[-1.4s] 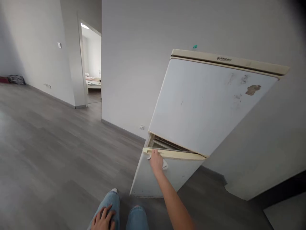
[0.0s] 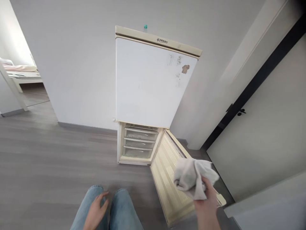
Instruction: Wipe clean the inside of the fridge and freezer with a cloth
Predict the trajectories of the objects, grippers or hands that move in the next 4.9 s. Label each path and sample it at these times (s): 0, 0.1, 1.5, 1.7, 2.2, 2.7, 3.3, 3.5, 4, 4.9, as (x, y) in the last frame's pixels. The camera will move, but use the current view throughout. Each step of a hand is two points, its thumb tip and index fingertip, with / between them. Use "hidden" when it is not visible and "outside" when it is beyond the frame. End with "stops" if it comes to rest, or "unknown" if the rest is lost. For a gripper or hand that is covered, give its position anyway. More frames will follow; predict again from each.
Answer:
white cleaning cloth: (194, 177) (181, 175) (124, 171) (126, 182) (134, 190) (131, 181) (136, 185) (133, 189) (135, 191) (138, 193)
left hand: (108, 200)/(110, 194) (117, 193)/(119, 188) (121, 161)/(123, 154) (123, 160)/(126, 153) (121, 172)/(127, 178) (122, 178)/(125, 172) (118, 187)/(122, 192) (117, 184)/(121, 189) unknown
right hand: (199, 174)/(199, 170) (189, 171)/(186, 168) (140, 178)/(140, 169) (139, 170)/(136, 165) (142, 166)/(140, 166) (142, 174)/(141, 168) (146, 176)/(143, 181) (148, 174)/(144, 179) (144, 172)/(144, 167) (143, 187)/(141, 190)

